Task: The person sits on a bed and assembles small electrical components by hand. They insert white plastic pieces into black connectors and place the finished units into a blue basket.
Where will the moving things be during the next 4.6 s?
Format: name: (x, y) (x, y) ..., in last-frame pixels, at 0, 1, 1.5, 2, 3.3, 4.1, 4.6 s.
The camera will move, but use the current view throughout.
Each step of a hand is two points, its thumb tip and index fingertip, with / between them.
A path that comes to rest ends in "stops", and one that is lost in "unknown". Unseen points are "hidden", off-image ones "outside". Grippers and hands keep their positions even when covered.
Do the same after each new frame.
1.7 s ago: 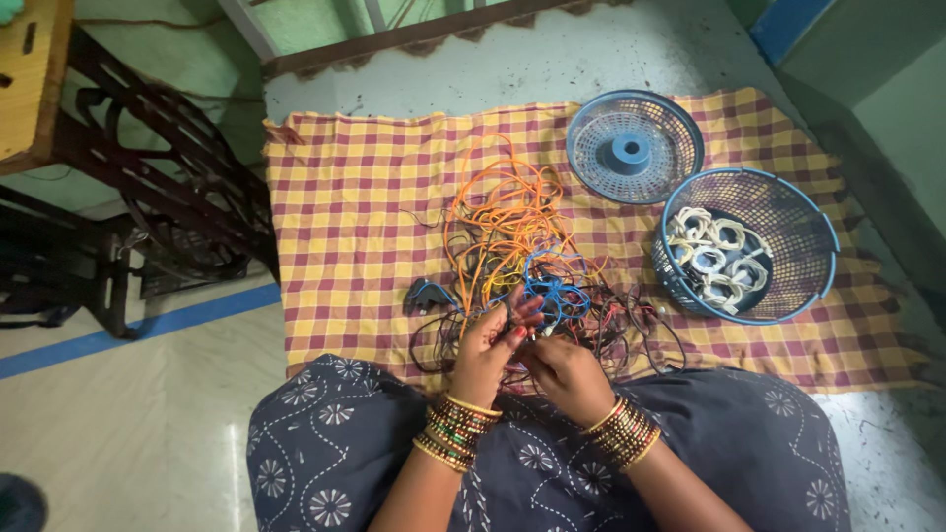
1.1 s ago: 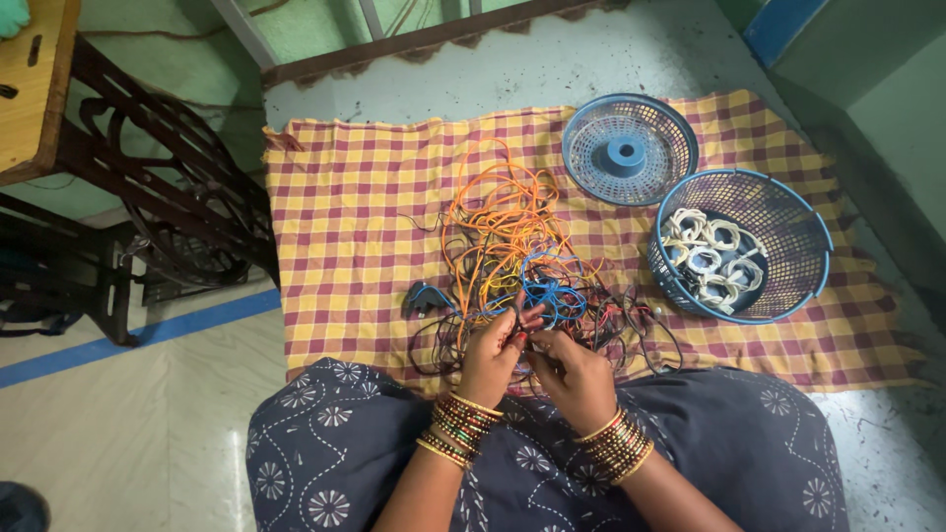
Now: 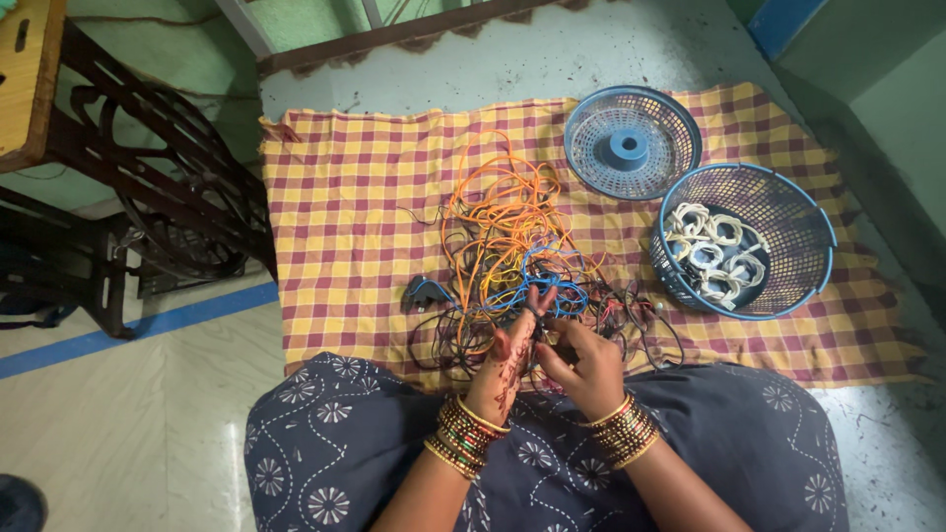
thin black cable: (538, 321) (543, 321) (543, 325) (547, 325) (509, 317) (530, 327) (536, 325)
left hand: (491, 335)/(539, 284) (541, 335)/(541, 287) (531, 330)/(543, 292) (540, 338)/(553, 287) (516, 323)/(510, 293) (535, 333)/(538, 308) (528, 330)/(534, 294)
right hand: (541, 349)/(550, 328) (559, 334)/(564, 322) (544, 346)/(549, 335) (560, 333)/(567, 327) (530, 352)/(532, 344) (536, 351)/(546, 333) (544, 342)/(537, 341)

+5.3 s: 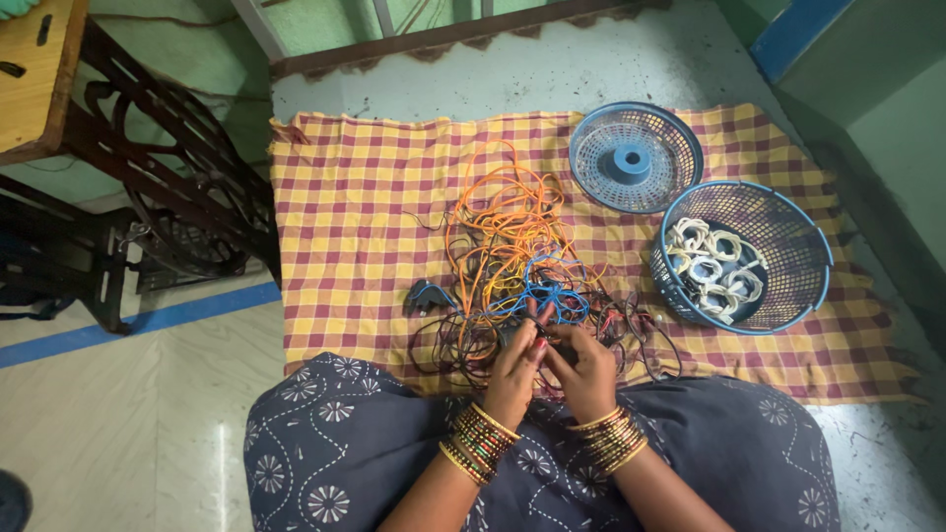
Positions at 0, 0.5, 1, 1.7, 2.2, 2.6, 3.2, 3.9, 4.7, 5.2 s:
thin black cable: (540, 331) (530, 325) (496, 318) (538, 340) (570, 377) (562, 358) (512, 314) (550, 344) (562, 364) (563, 356)
left hand: (536, 337)/(531, 299) (532, 330)/(534, 294) (487, 307)/(487, 282) (537, 338)/(549, 325) (563, 379)/(590, 382) (559, 362)/(579, 362) (507, 313)/(518, 286) (540, 353)/(557, 314) (560, 380)/(561, 364) (564, 377)/(586, 351)
right hand: (546, 346)/(552, 330) (547, 346)/(544, 340) (535, 372)/(520, 342) (570, 362)/(566, 353) (586, 345)/(591, 336) (570, 342)/(563, 339) (529, 374)/(527, 365) (565, 351)/(572, 345) (580, 343)/(585, 336) (578, 329)/(573, 333)

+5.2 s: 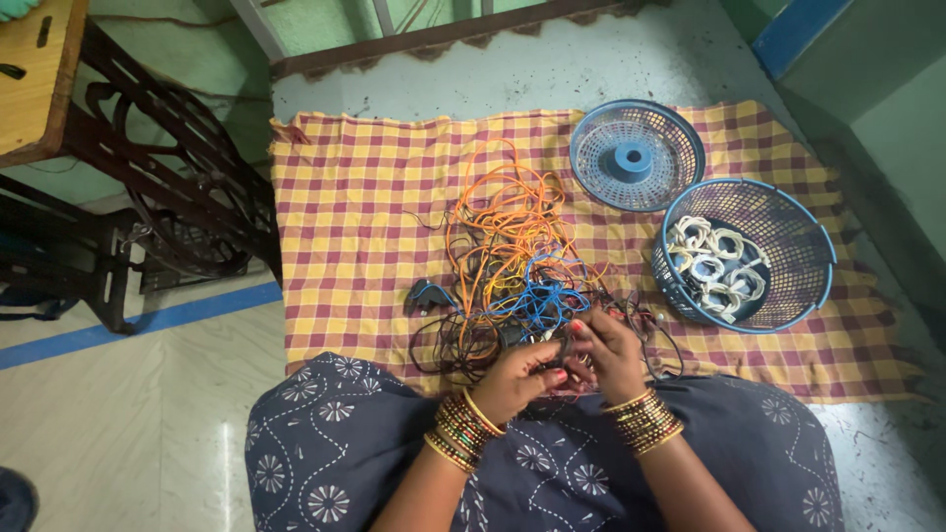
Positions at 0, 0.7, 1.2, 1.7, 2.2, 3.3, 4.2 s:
thin black cable: (562, 353) (488, 305) (512, 320) (557, 359) (496, 317) (516, 307) (535, 331)
left hand: (562, 374)/(584, 349) (483, 303)/(491, 282) (506, 326)/(519, 292) (550, 368)/(560, 378) (483, 302)/(517, 282) (519, 323)/(524, 283) (541, 349)/(552, 332)
right hand: (577, 327)/(572, 331) (527, 388)/(533, 380) (530, 394)/(537, 384) (569, 355)/(575, 346) (556, 344)/(551, 352) (531, 393)/(529, 383) (559, 365)/(559, 358)

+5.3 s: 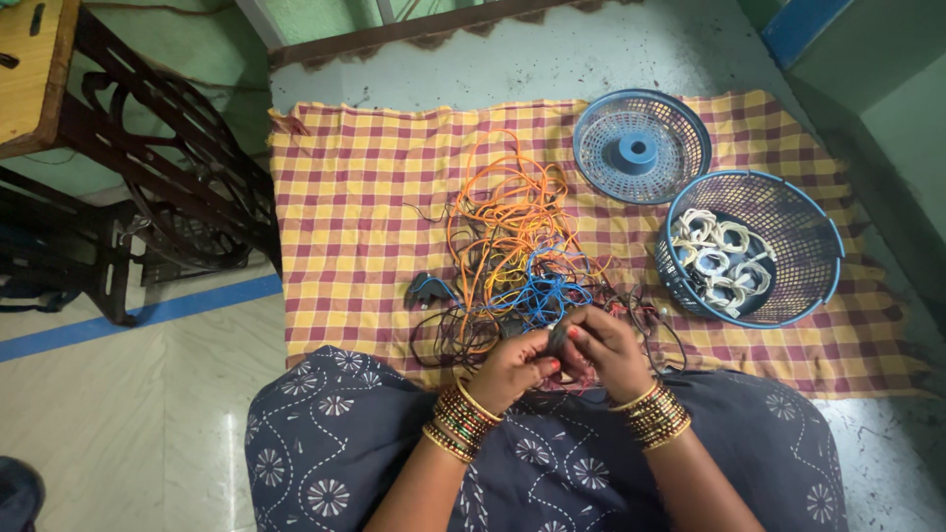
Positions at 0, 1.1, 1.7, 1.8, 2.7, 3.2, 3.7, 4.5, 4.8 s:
thin black cable: (557, 340) (408, 294) (554, 353) (554, 353) (457, 317) (527, 345) (539, 344) (537, 339) (521, 336)
left hand: (556, 364)/(574, 358) (409, 284)/(410, 268) (552, 359)/(545, 367) (556, 360)/(548, 378) (446, 292)/(459, 304) (519, 319)/(528, 343) (536, 325)/(542, 348) (525, 322)/(534, 343) (503, 310)/(515, 330)
right hand: (571, 332)/(565, 333) (559, 397)/(558, 399) (637, 323)/(626, 328) (634, 310)/(626, 317) (686, 286)/(681, 288) (579, 320)/(574, 318) (565, 326)/(560, 325) (555, 333)/(548, 334) (525, 368)/(533, 330)

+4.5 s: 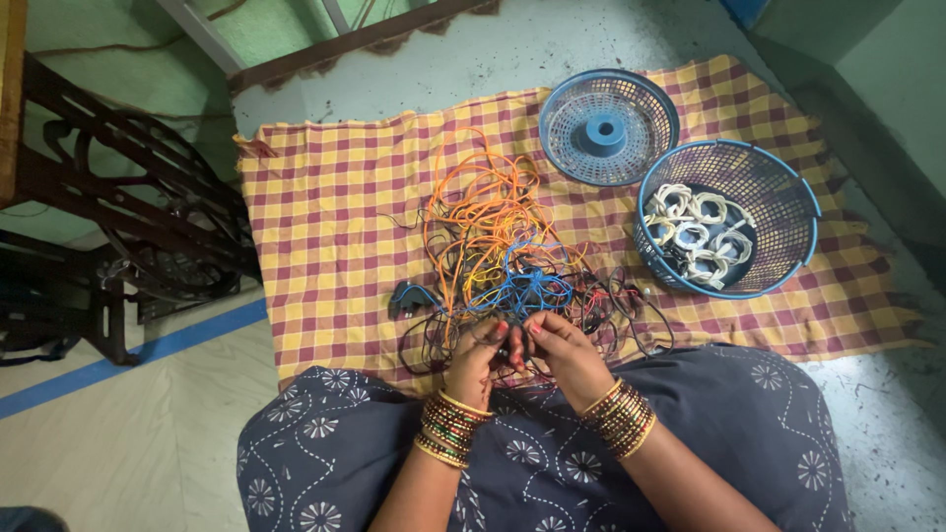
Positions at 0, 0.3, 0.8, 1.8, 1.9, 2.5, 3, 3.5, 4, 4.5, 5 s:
thin black cable: (514, 338) (499, 337) (479, 335) (511, 344) (505, 343) (525, 349) (527, 336) (519, 343) (522, 342) (507, 346) (507, 346)
left hand: (501, 323)/(513, 342) (479, 313)/(493, 332) (477, 310)/(490, 328) (510, 337)/(509, 352) (503, 331)/(506, 347) (529, 362)/(542, 358) (536, 341)/(525, 339) (525, 342)/(518, 324) (512, 346)/(518, 328) (508, 339)/(504, 341) (517, 340)/(505, 343)
right hand: (532, 331)/(525, 332) (505, 370)/(510, 330) (631, 283)/(616, 292) (669, 265)/(675, 257) (624, 289)/(642, 262) (538, 343)/(539, 339) (541, 324)/(541, 329) (543, 326)/(536, 331) (536, 329)/(537, 326) (512, 356)/(519, 342) (519, 356)/(524, 344)

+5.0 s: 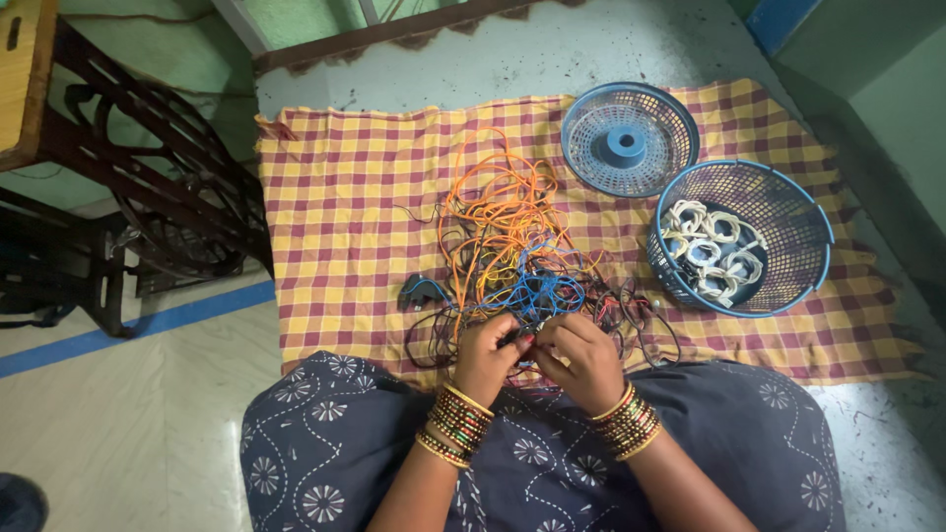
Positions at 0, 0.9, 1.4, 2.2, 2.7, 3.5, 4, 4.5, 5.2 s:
thin black cable: (522, 341) (518, 336) (502, 329) (485, 326) (528, 342) (547, 344) (544, 342) (529, 340) (527, 340)
left hand: (531, 336)/(518, 339) (524, 327)/(509, 330) (510, 318)/(498, 322) (482, 308)/(483, 318) (529, 335)/(528, 344) (543, 349)/(556, 345) (533, 345)/(545, 323) (528, 336)/(523, 329) (522, 332)/(522, 340)
right hand: (534, 351)/(541, 340) (551, 353)/(546, 351) (563, 339)/(563, 349) (598, 316)/(589, 312) (544, 336)/(542, 329) (559, 328)/(557, 330) (563, 325)/(556, 329) (541, 338)/(546, 330) (545, 340)/(540, 334)

